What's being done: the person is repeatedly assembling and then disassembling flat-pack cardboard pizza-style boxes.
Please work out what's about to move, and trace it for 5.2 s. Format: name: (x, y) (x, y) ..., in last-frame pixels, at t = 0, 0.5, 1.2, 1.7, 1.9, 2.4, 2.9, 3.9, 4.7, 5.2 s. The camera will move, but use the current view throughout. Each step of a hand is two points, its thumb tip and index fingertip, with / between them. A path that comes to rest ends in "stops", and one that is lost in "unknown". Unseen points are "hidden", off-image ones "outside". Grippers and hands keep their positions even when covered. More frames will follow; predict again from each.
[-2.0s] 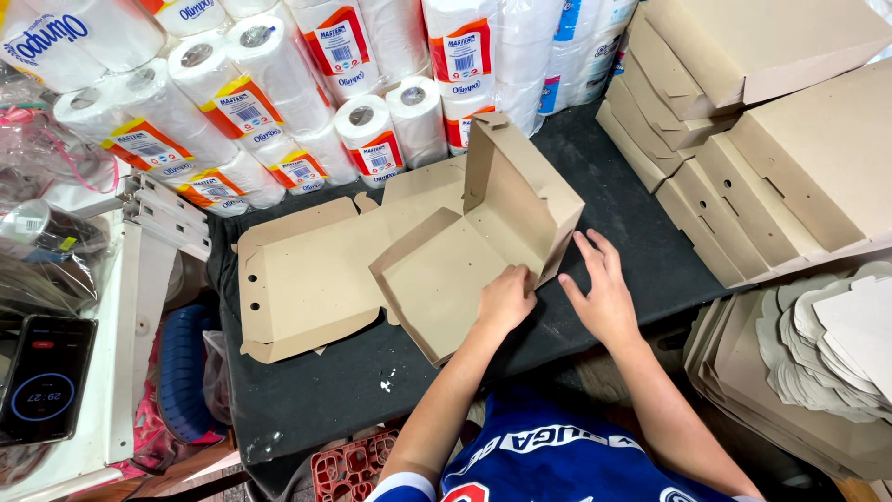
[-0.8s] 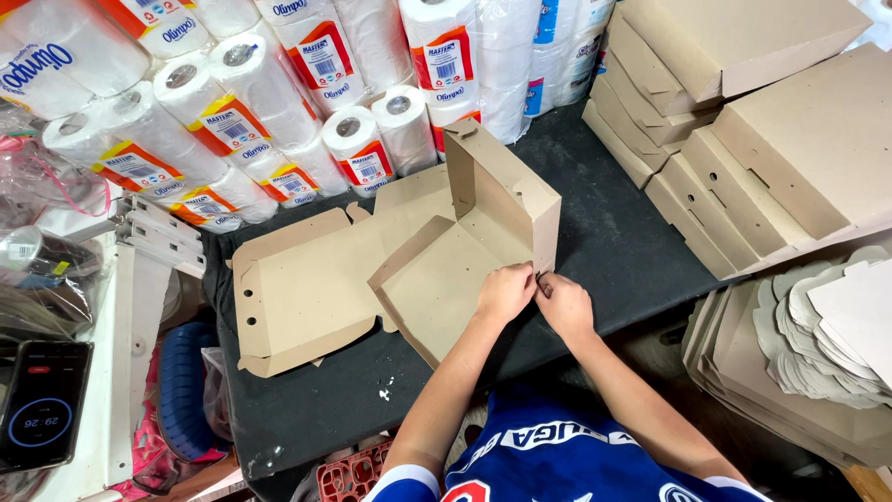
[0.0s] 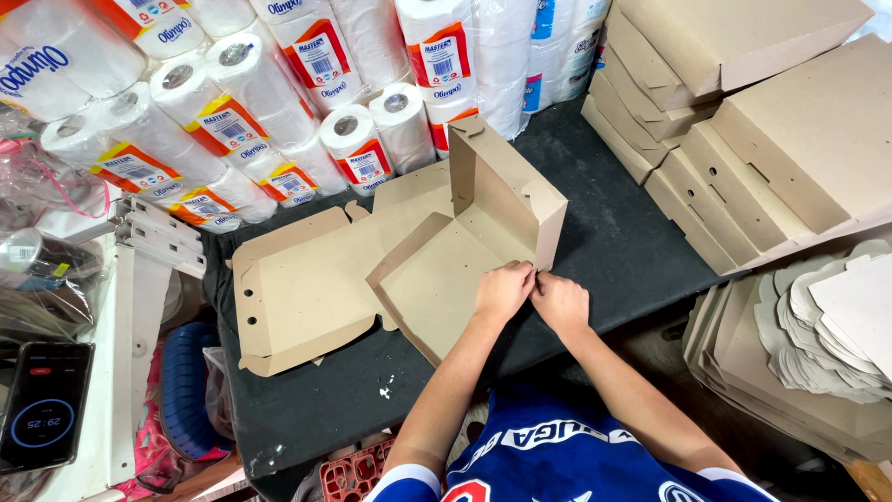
left hand: (533, 275)/(526, 280) (536, 282)/(523, 287) (537, 278)/(524, 279) (533, 279)/(537, 264) (535, 279)/(538, 270) (532, 276)/(530, 273) (535, 279)/(533, 278) (532, 282)/(515, 289) (540, 273)/(531, 269) (545, 266)/(541, 268)
right hand: (537, 285)/(542, 294) (536, 285)/(541, 293) (537, 282)/(539, 287) (537, 290)/(535, 289) (540, 281)/(550, 272) (537, 282)/(554, 267) (529, 283)/(548, 276) (532, 281)/(545, 276) (529, 275)/(543, 278) (512, 298)/(525, 287)

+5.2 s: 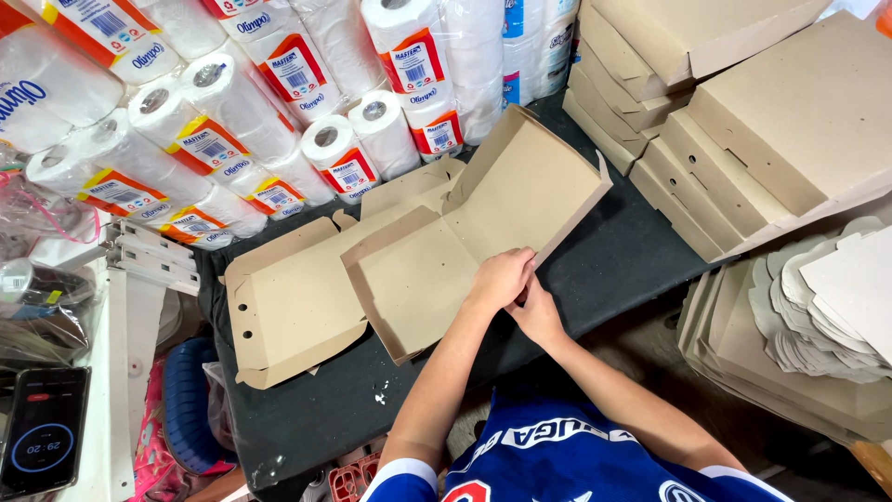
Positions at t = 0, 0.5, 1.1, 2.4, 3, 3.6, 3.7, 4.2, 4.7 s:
left hand: (534, 265)/(531, 267) (512, 318)/(510, 291) (470, 339)/(473, 327) (417, 367)/(414, 369) (420, 356)/(414, 365) (426, 353)/(423, 361) (427, 351)/(425, 360) (410, 361)/(408, 365) (386, 340)/(382, 336)
right hand: (503, 298)/(516, 287) (534, 294)/(531, 287) (554, 276)/(552, 264) (423, 353)/(418, 351) (426, 346)/(424, 342) (427, 348)/(426, 348) (428, 346)/(428, 346) (430, 337)/(433, 337) (440, 359)/(439, 360)

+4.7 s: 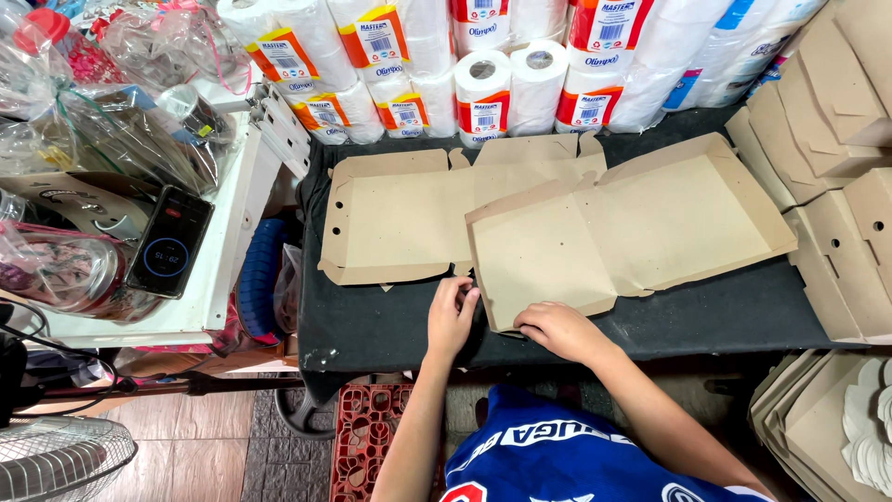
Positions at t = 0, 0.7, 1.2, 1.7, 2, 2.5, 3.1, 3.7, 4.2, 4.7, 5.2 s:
left hand: (475, 290)/(471, 284) (464, 242)/(468, 234) (465, 247)/(472, 235) (470, 242)/(475, 238) (485, 244)/(485, 245) (481, 244)/(480, 247) (486, 246)/(482, 248) (485, 249)/(484, 250) (487, 250)/(489, 250) (487, 249)/(486, 249) (475, 251)/(471, 250)
right hand: (520, 327)/(516, 328) (515, 254)/(507, 248) (492, 234)/(486, 228) (495, 244)/(492, 239) (497, 245)/(494, 241) (498, 240)/(492, 238) (498, 245)/(498, 245) (505, 244)/(495, 243) (507, 241)/(501, 244) stops

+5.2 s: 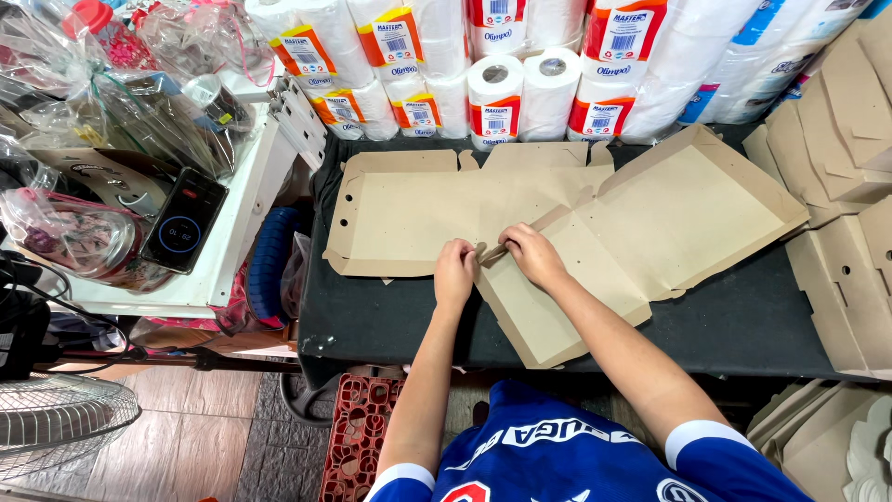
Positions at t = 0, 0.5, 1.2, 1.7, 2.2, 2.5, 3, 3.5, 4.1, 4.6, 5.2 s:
brown cardboard pizza box: (613, 250) (608, 251) (611, 240) (607, 250) (594, 256) (583, 254) (504, 222) (453, 218) (467, 223) (457, 216) (465, 217)
flat cardboard pizza box blank: (470, 208) (470, 208) (470, 208) (470, 208) (470, 208) (470, 208) (470, 208) (470, 208) (451, 220) (438, 210) (450, 213)
left hand: (475, 254)/(472, 252) (465, 264)/(464, 262) (487, 303)/(471, 279) (494, 309)/(460, 277) (464, 307)/(437, 284) (448, 295)/(422, 274) (353, 241)/(360, 235) (326, 214)/(332, 202) (362, 228)/(352, 209) (444, 283)/(437, 258) (431, 288)/(429, 261)
right hand: (507, 243)/(502, 243) (519, 232)/(523, 224) (563, 238)/(561, 218) (746, 204)/(757, 185) (745, 213)/(752, 194) (739, 222)/(752, 200) (697, 225)/(695, 228) (598, 238)/(608, 228) (616, 252)/(621, 230) (539, 259)/(546, 240) (534, 287)/(520, 264)

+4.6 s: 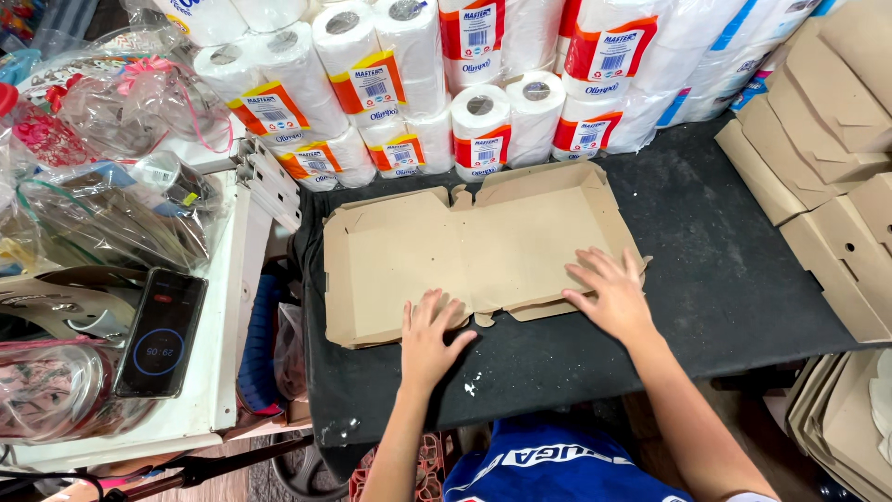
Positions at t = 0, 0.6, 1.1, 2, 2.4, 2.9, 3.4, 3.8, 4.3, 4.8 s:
brown cardboard pizza box: (471, 257) (475, 254) (475, 254) (485, 271) (511, 314) hidden hidden hidden (490, 301) (486, 273)
flat cardboard pizza box blank: (471, 261) (476, 258) (476, 259) (496, 287) (539, 366) (508, 304) (504, 302) (504, 298) (493, 291) (488, 264)
left hand: (473, 331)/(459, 304) (455, 336)/(446, 308) (451, 325)/(442, 302) (371, 333)/(372, 327) (365, 326)/(378, 301) (401, 240)/(396, 230) (343, 335)/(343, 350) (356, 351)/(352, 374) (361, 344)/(337, 345) (352, 309)/(330, 312)
right hand: (567, 286)/(569, 265) (559, 313)/(541, 292) (550, 312)/(546, 288) (614, 265)/(610, 262) (642, 232)/(609, 227) (556, 202)/(547, 192) (634, 225)/(640, 225) (645, 257)/(640, 268) (643, 248)/(631, 255) (622, 241)/(636, 226)

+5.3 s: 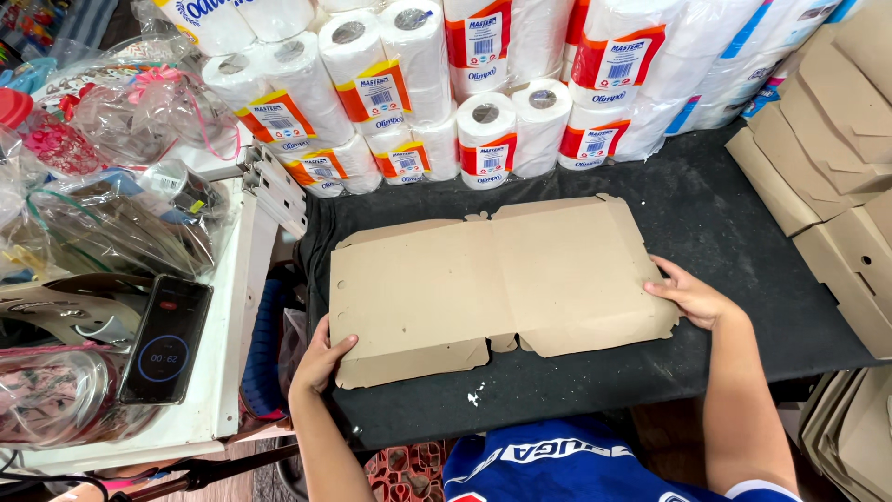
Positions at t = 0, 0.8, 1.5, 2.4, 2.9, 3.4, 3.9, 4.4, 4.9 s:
brown cardboard pizza box: (495, 284) (478, 261) hidden hidden hidden hidden hidden hidden hidden
flat cardboard pizza box blank: (495, 278) (478, 257) (477, 262) (483, 268) (482, 271) (487, 275) (485, 271) stops
left hand: (354, 337)/(344, 309) (343, 310)/(329, 292) (421, 254)/(404, 232) (469, 225)/(466, 191) (472, 223)/(473, 202) (471, 227)/(469, 217) (508, 300)/(511, 286) (480, 335)/(498, 305) (474, 316)/(493, 305)
right hand: (644, 287)/(649, 262) (622, 253)/(634, 225) (614, 248)/(629, 237) (498, 337)/(487, 294) (502, 352)/(497, 333) (507, 349)/(494, 334) (512, 354)/(506, 346) (516, 346)/(509, 331) (538, 346)/(526, 334)

